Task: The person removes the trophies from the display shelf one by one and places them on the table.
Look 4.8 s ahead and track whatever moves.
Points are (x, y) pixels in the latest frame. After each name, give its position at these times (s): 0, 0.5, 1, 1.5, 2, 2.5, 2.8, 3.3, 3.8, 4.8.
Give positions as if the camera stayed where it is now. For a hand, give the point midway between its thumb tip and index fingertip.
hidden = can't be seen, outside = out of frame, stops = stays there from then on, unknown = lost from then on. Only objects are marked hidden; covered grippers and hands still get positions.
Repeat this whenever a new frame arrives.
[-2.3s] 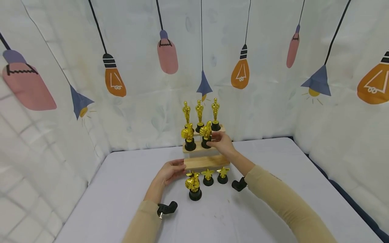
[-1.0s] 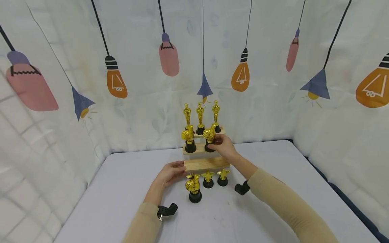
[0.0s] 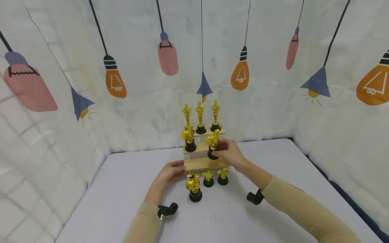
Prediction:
gold thumbs-up trophy: (213, 144) (214, 152) (215, 160) (215, 169) (214, 179) (213, 185) (212, 186) stops
right hand: (208, 149) (208, 157) (209, 165) (210, 174) (208, 185) (208, 191) (208, 193) (206, 192) (206, 193) (216, 182)

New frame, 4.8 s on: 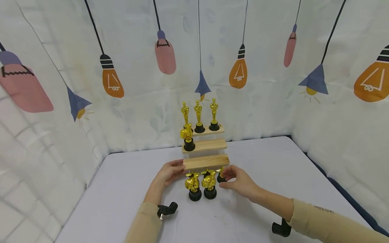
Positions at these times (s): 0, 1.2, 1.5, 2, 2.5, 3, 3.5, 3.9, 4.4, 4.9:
gold thumbs-up trophy: (188, 137) (188, 137) (188, 137) (188, 137) (188, 137) (188, 137) (189, 137) (191, 138) (194, 139) (199, 141)
right hand: (215, 181) (200, 150) (195, 146) (191, 143) (186, 141) (182, 142) (183, 143) (185, 142) (188, 144) (194, 146)

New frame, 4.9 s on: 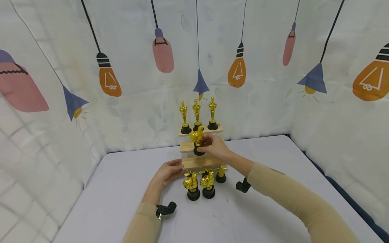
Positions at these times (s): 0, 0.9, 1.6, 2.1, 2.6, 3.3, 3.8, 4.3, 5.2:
gold thumbs-up trophy: (198, 140) (212, 145) (223, 154) (229, 163) (229, 172) (225, 180) stops
right hand: (192, 145) (207, 150) (218, 160) (224, 169) (225, 178) (221, 186) (219, 188) (221, 187) (230, 169)

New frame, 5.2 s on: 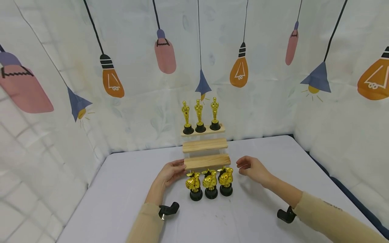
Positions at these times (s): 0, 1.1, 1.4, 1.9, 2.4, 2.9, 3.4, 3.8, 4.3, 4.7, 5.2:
gold human statuette trophy: (215, 113) (215, 113) (215, 113) (215, 113) (215, 114) (215, 114) (215, 116) (215, 117) (217, 124) (218, 129) (219, 134)
right hand: (233, 170) (220, 134) (217, 128) (215, 122) (210, 121) (209, 122) (209, 123) (209, 125) (211, 133) (212, 139) (213, 145)

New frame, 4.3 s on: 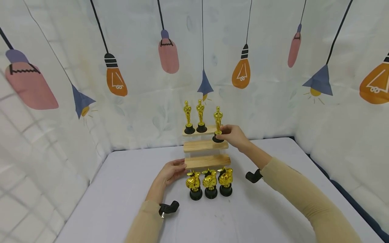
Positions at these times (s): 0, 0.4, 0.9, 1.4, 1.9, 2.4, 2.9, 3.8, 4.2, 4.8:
gold human statuette trophy: (218, 124) (219, 130) (220, 134) (219, 147) (212, 160) (209, 170) (204, 185) (198, 198) (197, 201) (195, 199)
right hand: (212, 133) (213, 139) (214, 145) (212, 159) (205, 172) (202, 184) (198, 197) (191, 208) (191, 211) (189, 208)

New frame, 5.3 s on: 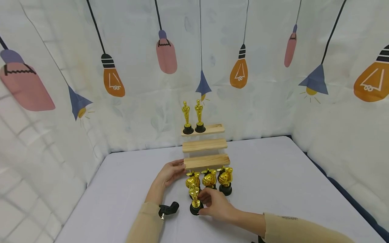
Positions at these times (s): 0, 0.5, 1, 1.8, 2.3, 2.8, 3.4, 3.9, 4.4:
right hand: (192, 208) (201, 208) (200, 192) (202, 151) (203, 135) (202, 126) (195, 123) stops

